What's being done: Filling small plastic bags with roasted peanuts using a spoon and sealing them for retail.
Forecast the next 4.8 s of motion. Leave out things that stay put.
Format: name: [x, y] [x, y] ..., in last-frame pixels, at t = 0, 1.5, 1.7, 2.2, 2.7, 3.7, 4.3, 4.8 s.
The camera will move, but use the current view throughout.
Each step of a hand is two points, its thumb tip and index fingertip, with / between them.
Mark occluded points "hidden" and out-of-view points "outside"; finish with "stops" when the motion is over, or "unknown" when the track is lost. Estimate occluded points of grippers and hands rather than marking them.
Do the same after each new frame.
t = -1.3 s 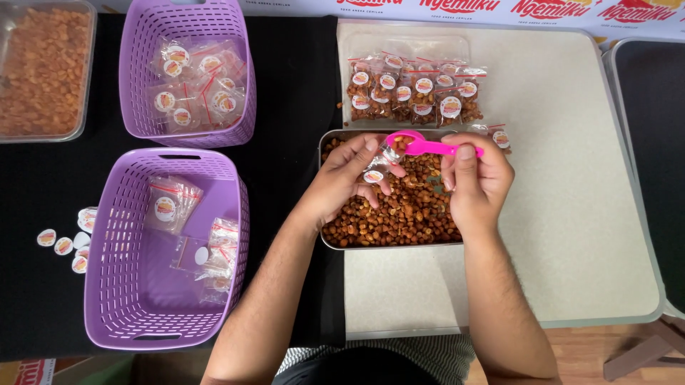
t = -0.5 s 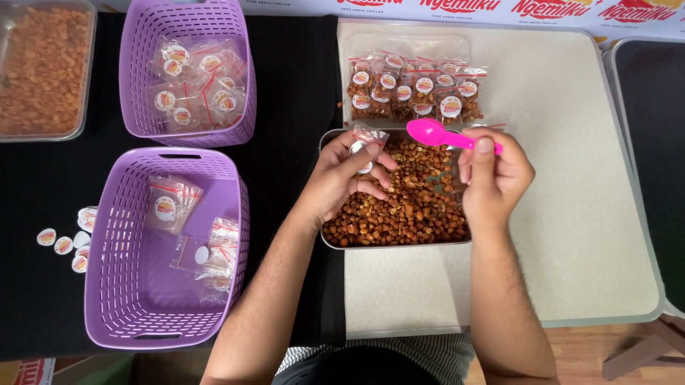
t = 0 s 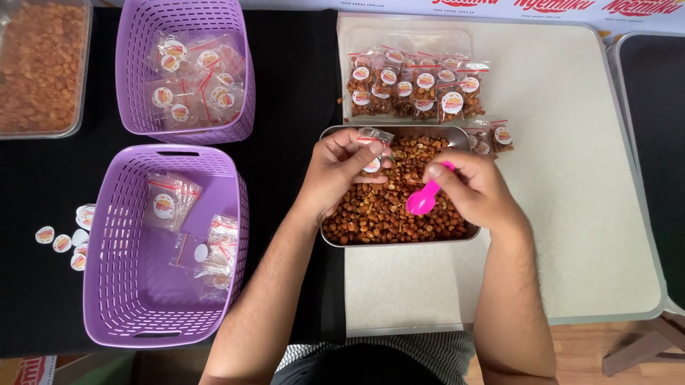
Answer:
pink plastic spoon: [430, 189] [430, 169] [451, 145] [436, 141] [424, 144] [420, 133] [440, 125] [436, 127]
small zip bag with round sticker: [372, 154] [365, 152] [378, 163] [381, 168] [379, 166] [385, 167] [397, 157] [382, 162]
left hand: [380, 143]/[381, 147] [351, 133]/[372, 127] [374, 145]/[389, 140] [376, 148]/[396, 137] [371, 144]/[394, 129] [388, 150]/[390, 155] [404, 182]/[401, 140] [376, 138]/[400, 153]
right hand: [431, 160]/[426, 185] [451, 138]/[436, 149] [491, 124]/[470, 127] [476, 135]/[455, 134] [455, 150]/[438, 145] [406, 159]/[415, 151] [427, 149]/[437, 148] [438, 145]/[431, 135]

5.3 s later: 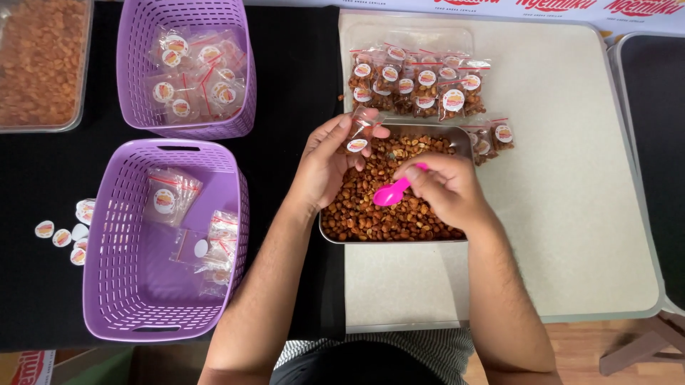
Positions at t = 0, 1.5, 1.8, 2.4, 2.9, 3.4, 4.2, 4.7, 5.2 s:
pink plastic spoon: [401, 185] [405, 195] [430, 172] [449, 139] [436, 143] [437, 139] [468, 157] [467, 154] [435, 153]
small zip bag with round sticker: [360, 136] [364, 143] [369, 146] [386, 169] [384, 163] [379, 159] [365, 154] [371, 160] [381, 166]
left hand: [348, 119]/[374, 110] [352, 124]/[378, 117] [358, 125]/[384, 118] [387, 150]/[407, 143] [380, 142]/[403, 136] [378, 140]/[396, 137] [381, 144]/[383, 144] [390, 154]/[384, 149] [400, 155]/[403, 147]
right hand: [409, 170]/[394, 178] [408, 172]/[399, 186] [443, 144]/[430, 157] [490, 123]/[467, 124] [469, 142]/[449, 138] [474, 143]/[452, 134] [481, 133]/[482, 129] [482, 134]/[485, 130] [409, 151]/[410, 146]

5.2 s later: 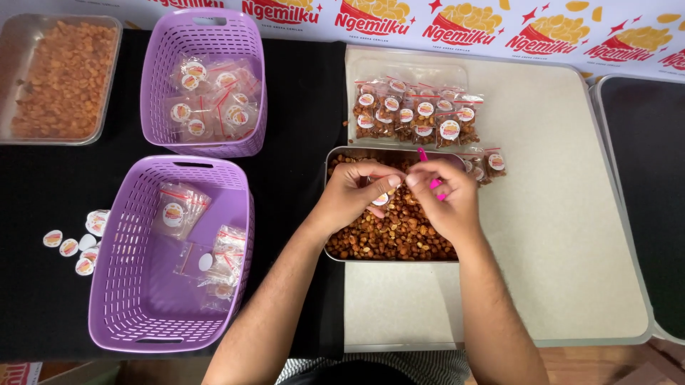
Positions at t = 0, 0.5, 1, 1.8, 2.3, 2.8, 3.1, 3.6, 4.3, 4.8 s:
small zip bag with round sticker: [384, 189] [392, 182] [396, 185] [401, 192] [411, 189] [407, 179] [474, 151] [493, 163] [573, 181] [573, 181]
small zip bag with round sticker: [199, 261] [199, 261] [199, 261] [199, 261] [199, 261] [199, 261] [199, 261] [199, 261] [199, 261] [272, 201]
left hand: [402, 179]/[405, 173] [405, 199]/[401, 155] [395, 172]/[396, 168] [400, 183]/[403, 176] [400, 179]/[400, 174] [391, 173]/[389, 171] [362, 149]/[386, 159] [371, 159]/[373, 137] [482, 152]/[502, 135] [501, 160]/[517, 134]
right hand: [410, 176]/[411, 172] [413, 176]/[412, 172] [413, 177]/[411, 173] [407, 182]/[407, 181] [416, 177]/[412, 176] [400, 187]/[405, 174] [473, 159]/[474, 151] [506, 157]/[511, 154] [319, 181]/[317, 171] [283, 221]/[283, 191]

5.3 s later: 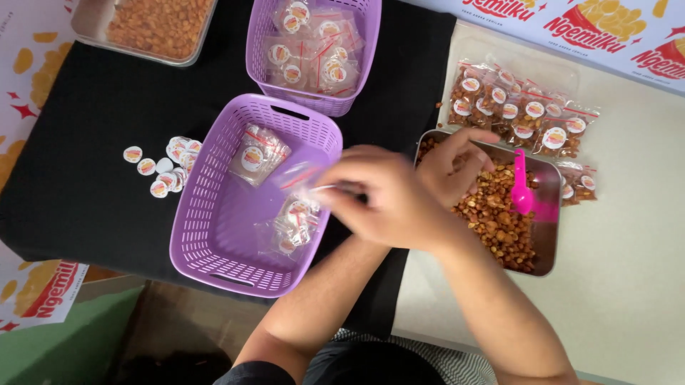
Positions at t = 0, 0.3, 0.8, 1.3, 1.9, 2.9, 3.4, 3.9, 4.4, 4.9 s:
pink plastic spoon: [521, 184] [521, 184] [521, 184] [436, 167] [452, 154] [438, 161] [439, 163] [452, 154] [445, 166] [434, 165]
small zip bag with round sticker: [303, 184] [481, 136] [419, 155] [403, 157] [398, 175] [401, 185] [394, 178] [396, 182] [390, 182] [386, 188]
left hand: [478, 155]/[495, 140] [436, 124]/[464, 138] [420, 148]/[420, 144] [402, 151]/[406, 149] [401, 172]/[403, 166] [396, 173]/[405, 191] [391, 168]/[402, 186] [400, 179]/[398, 181] [400, 180]/[396, 180] [386, 163]/[401, 168]
right hand: [312, 193]/[308, 196] [476, 145]/[477, 151] [461, 141]/[471, 137] [420, 168]/[422, 162] [447, 148]/[447, 149] [450, 165]/[440, 152] [463, 158]/[441, 155] [484, 148]/[461, 147] [468, 157]/[447, 162] [455, 160]/[435, 157]

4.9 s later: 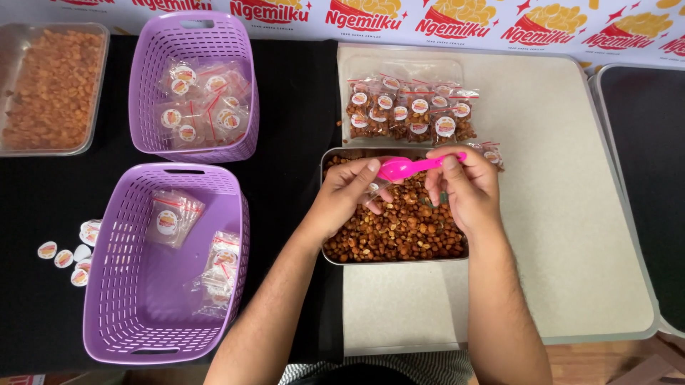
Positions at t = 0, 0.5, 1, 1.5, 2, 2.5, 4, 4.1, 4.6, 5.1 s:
pink plastic spoon: [418, 165] [435, 159] [399, 185] [390, 230] [407, 229] [416, 187] [414, 190] [422, 185] [451, 166] [439, 168]
small zip bag with round sticker: [372, 186] [372, 170] [346, 161] [343, 159] [342, 158] [340, 160] [358, 166] [362, 166] [390, 190] [388, 195]
left hand: [377, 160]/[394, 164] [370, 157]/[377, 155] [327, 137]/[347, 147] [322, 136]/[345, 141] [320, 136]/[346, 140] [322, 139]/[347, 141] [346, 148]/[359, 147] [351, 149]/[362, 149] [391, 176]/[394, 180] [391, 178]/[397, 186]
right hand: [449, 158]/[430, 154] [474, 148]/[448, 145] [410, 178]/[397, 183] [387, 221]/[375, 232] [402, 220]/[394, 233] [418, 169]/[408, 180] [421, 171]/[413, 185] [433, 161]/[423, 173] [482, 144]/[463, 148] [471, 146]/[452, 150]

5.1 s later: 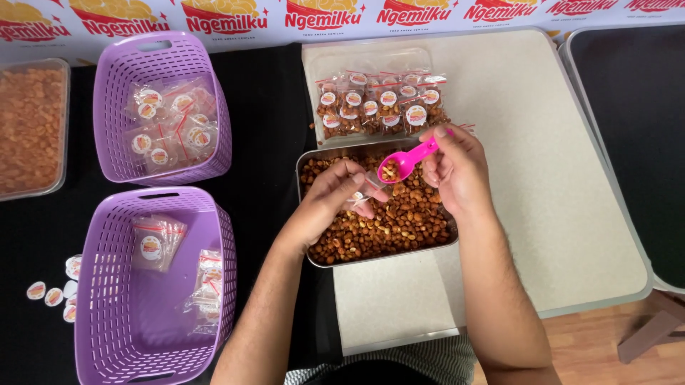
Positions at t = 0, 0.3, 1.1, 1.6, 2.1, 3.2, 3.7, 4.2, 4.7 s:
pink plastic spoon: [412, 157] [405, 158] [400, 153] [395, 167] [394, 168] [422, 142] [395, 154] [418, 149] [414, 178]
small zip bag with round sticker: [362, 191] [360, 195] [358, 188] [359, 199] [362, 193] [335, 167] [342, 177] [335, 168] [332, 168]
left hand: [362, 174]/[371, 181] [362, 175]/[371, 182] [355, 172]/[363, 175] [369, 177]/[370, 179] [364, 176]/[370, 173] [316, 154]/[338, 143] [324, 152]/[360, 150] [311, 144]/[348, 141] [336, 157]/[348, 160]
right hand: [439, 132]/[422, 137] [432, 135]/[415, 139] [431, 133]/[414, 137] [418, 139]/[401, 150] [409, 151]/[396, 158] [463, 132]/[441, 135] [429, 147]/[410, 148] [443, 132]/[427, 135] [409, 151]/[409, 172]

